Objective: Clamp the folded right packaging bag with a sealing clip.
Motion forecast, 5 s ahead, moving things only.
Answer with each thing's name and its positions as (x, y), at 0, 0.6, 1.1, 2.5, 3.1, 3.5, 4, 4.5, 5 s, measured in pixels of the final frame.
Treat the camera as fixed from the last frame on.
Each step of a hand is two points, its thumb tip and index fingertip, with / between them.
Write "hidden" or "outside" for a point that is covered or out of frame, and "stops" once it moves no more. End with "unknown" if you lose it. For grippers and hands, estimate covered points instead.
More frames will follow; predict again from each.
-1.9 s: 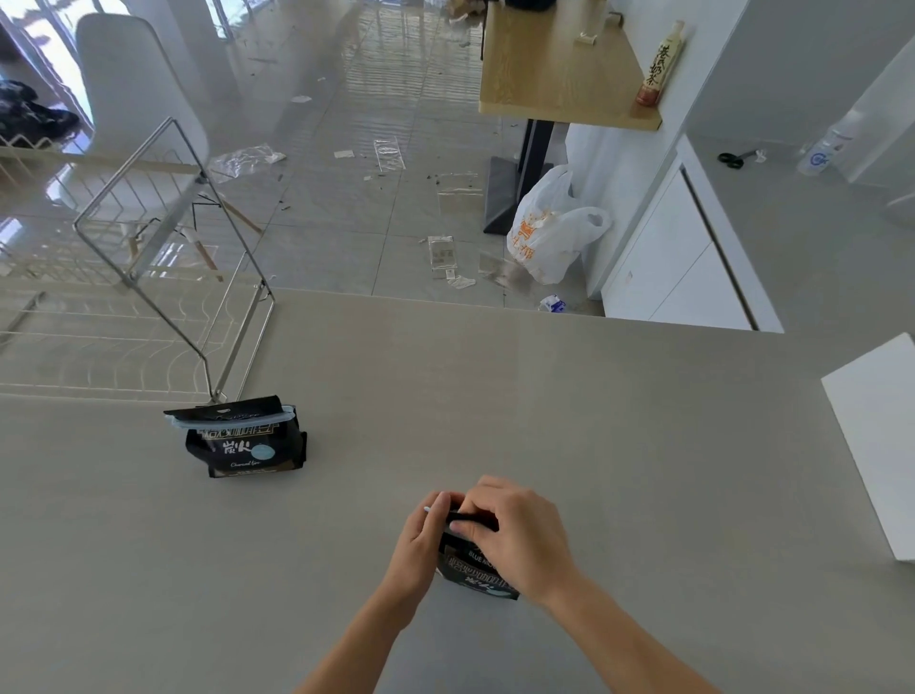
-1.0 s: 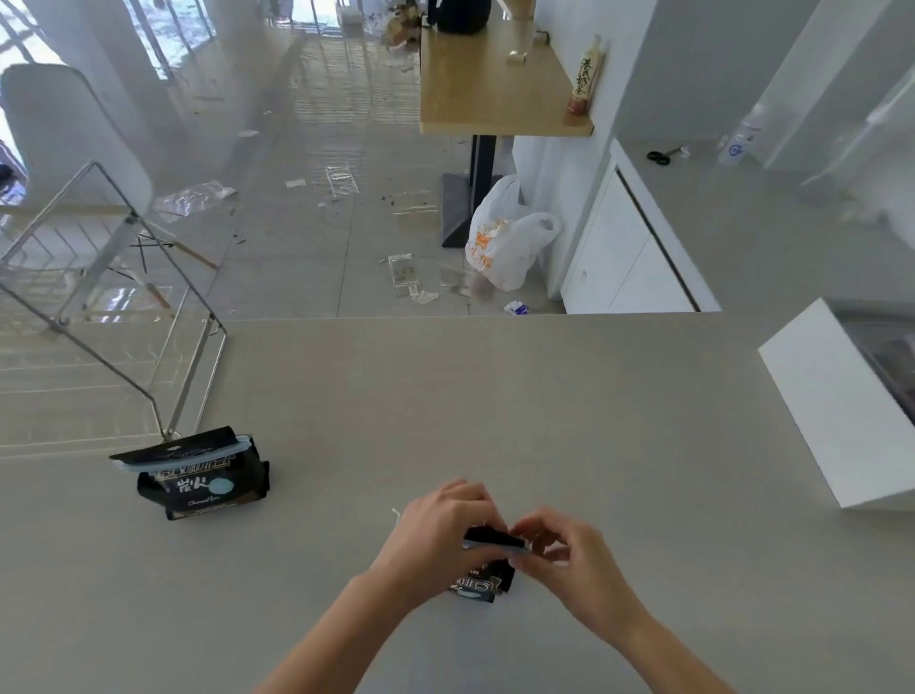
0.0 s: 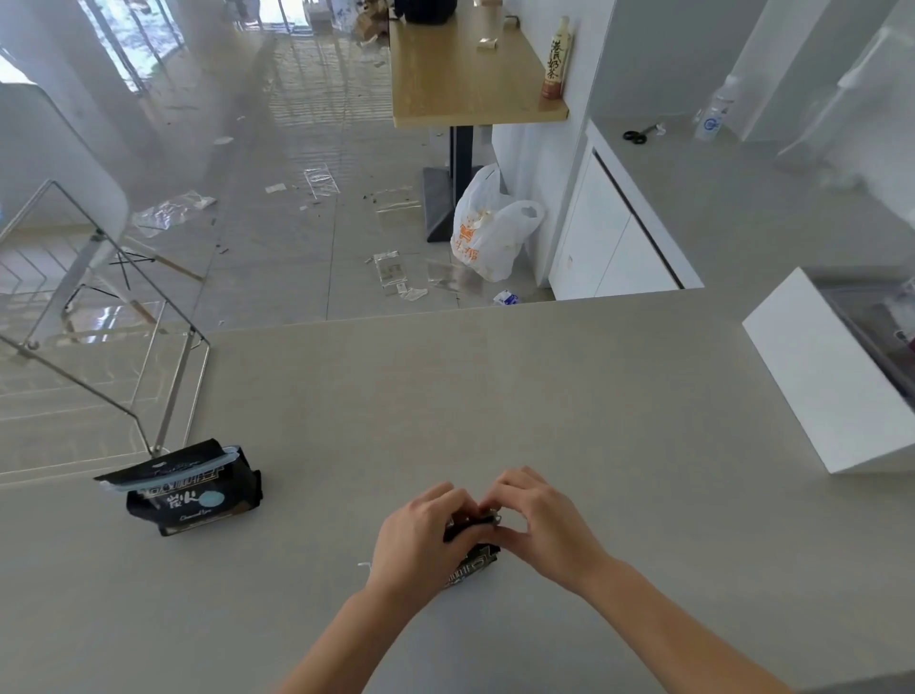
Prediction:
black coffee bag: (466, 551) (450, 542) (423, 543) (458, 539) (450, 538) (424, 551) (426, 549) (422, 556) (428, 518)
light blue sealing clip: (452, 522) (464, 497) hidden (430, 539) (446, 515) hidden hidden hidden (429, 502)
left hand: (493, 523)/(474, 520) (487, 498)/(486, 482) (395, 541)/(423, 541) (482, 527)/(489, 510) (459, 523)/(454, 488) (404, 553)/(427, 538) (403, 557)/(411, 496) (431, 539)/(431, 516) (393, 500)/(404, 486)
right hand: (474, 527)/(477, 512) (482, 505)/(481, 482) (371, 527)/(394, 509) (483, 470)/(465, 486) (488, 452)/(473, 473) (368, 547)/(397, 521) (369, 557)/(400, 548) (375, 517)/(405, 521) (462, 496)/(457, 481)

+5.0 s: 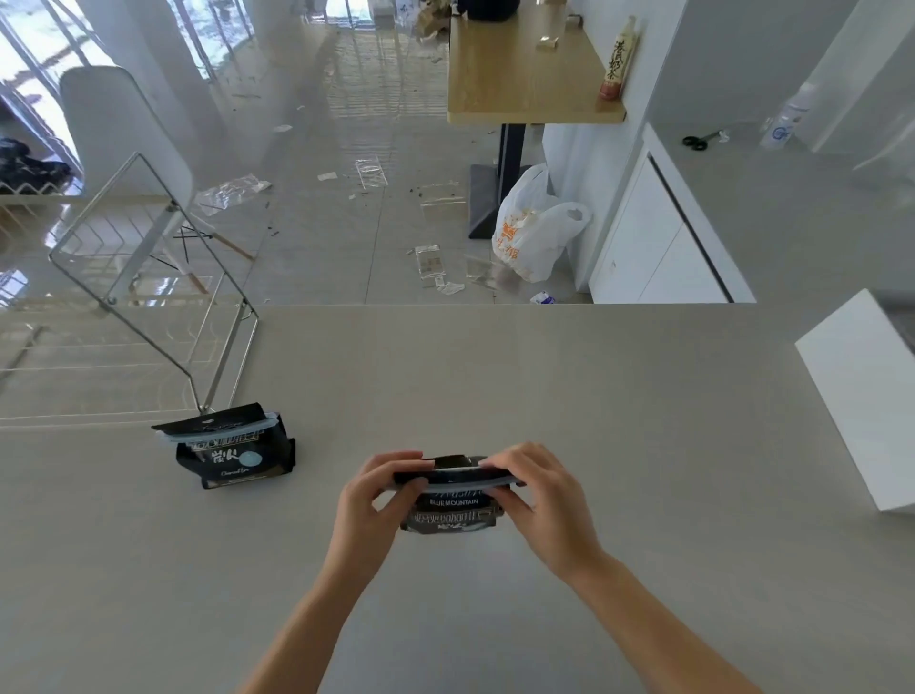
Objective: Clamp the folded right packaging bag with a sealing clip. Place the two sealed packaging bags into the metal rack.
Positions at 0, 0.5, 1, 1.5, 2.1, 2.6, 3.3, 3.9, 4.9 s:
black coffee bag: (452, 501) (447, 499) (442, 509) (424, 509) (38, 514) outside outside outside outside
shorter black coffee bag with blue clip: (232, 446) (232, 446) (232, 446) (232, 446) (232, 446) (152, 486) outside (27, 224) (44, 219)
light blue sealing clip: (455, 485) (433, 486) (417, 509) (418, 503) (24, 464) outside outside outside outside
left hand: (419, 480)/(432, 468) (489, 486)/(489, 472) (475, 489)/(478, 482) (403, 525)/(366, 465) (19, 486)/(38, 464) outside outside outside outside
right hand: (487, 485)/(483, 469) (494, 459)/(475, 469) (479, 471)/(471, 482) (463, 467)/(443, 479) (195, 447)/(190, 441) (167, 507)/(174, 451) outside (44, 185)/(25, 153) (41, 176)/(35, 154)

